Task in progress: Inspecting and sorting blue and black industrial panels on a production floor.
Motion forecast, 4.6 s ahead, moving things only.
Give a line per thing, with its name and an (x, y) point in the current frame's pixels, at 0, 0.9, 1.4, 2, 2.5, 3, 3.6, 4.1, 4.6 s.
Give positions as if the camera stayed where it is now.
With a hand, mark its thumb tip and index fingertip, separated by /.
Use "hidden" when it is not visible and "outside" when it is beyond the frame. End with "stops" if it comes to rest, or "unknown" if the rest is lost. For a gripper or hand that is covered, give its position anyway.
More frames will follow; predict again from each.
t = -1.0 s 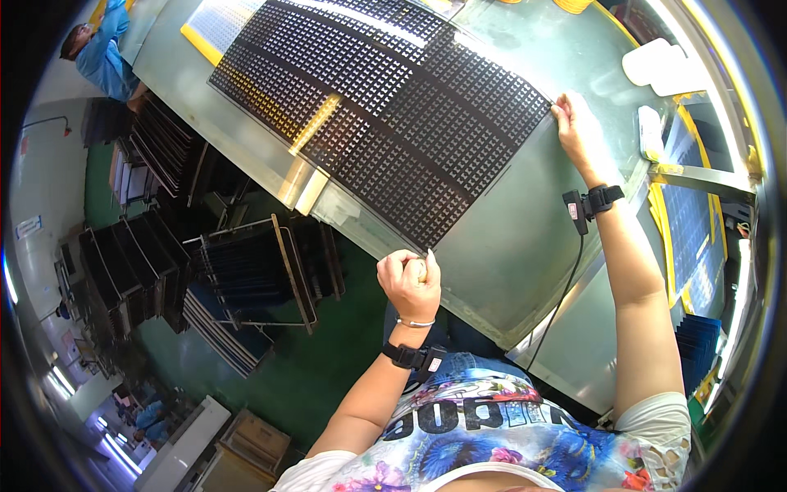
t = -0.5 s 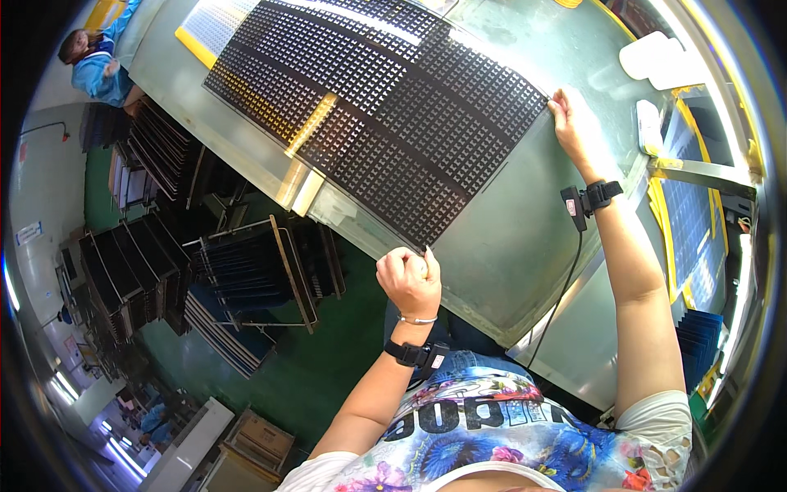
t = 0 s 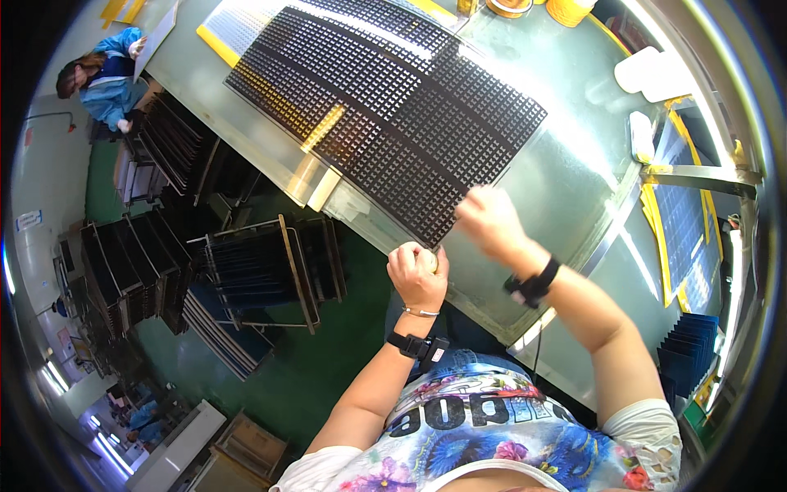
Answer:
black perforated panel sheet: (391, 113) (387, 99) (371, 94) (708, 151) outside (359, 107) (374, 102) (374, 102) (383, 100)
small tape roll: (428, 260) (439, 263) (415, 216) outside (244, 99) (242, 142) (422, 263) (442, 271) (406, 262)
left hand: (438, 251)/(428, 261) (445, 275)/(440, 265) (419, 233)/(420, 223) outside (130, 18)/(146, 11) (245, 117)/(257, 125) (421, 276)/(424, 273) (441, 281)/(439, 282) (412, 266)/(404, 270)
right hand: (463, 224)/(467, 217) (524, 119)/(542, 100) (506, 102)/(506, 102) unknown

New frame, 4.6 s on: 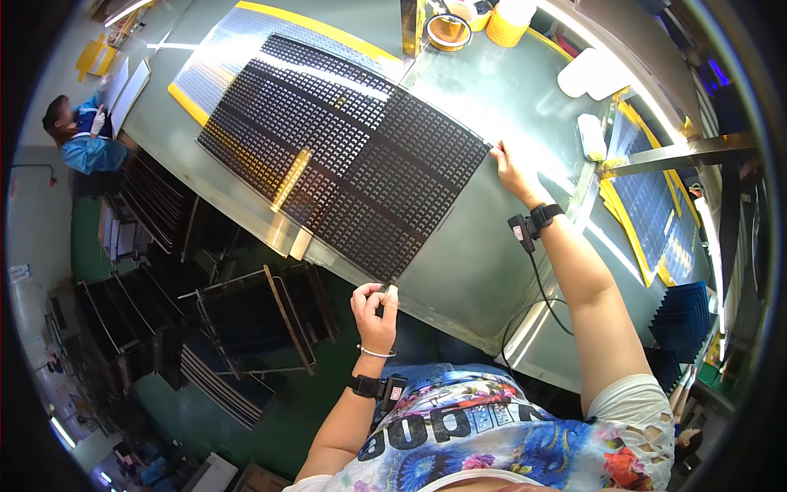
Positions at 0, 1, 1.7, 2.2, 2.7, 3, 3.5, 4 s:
black perforated panel sheet: (348, 150) (345, 167) (346, 170) (337, 151) stops
small tape roll: (389, 295) (387, 302) (388, 299) (391, 299) (370, 277) hidden hidden hidden
left hand: (395, 297)/(388, 302) (395, 290)/(390, 304) (395, 287)/(391, 300) (402, 296)/(392, 299) (384, 282)/(363, 276) (408, 267)/(382, 236) (339, 430)/(340, 436) (350, 431)/(357, 435)
right hand: (494, 150)/(499, 149) (496, 146)/(501, 142) (475, 173)/(482, 168) (402, 280)/(403, 273) (389, 266)/(390, 271) (499, 157)/(499, 157) (583, 119)/(586, 111) (471, 160)/(463, 149)

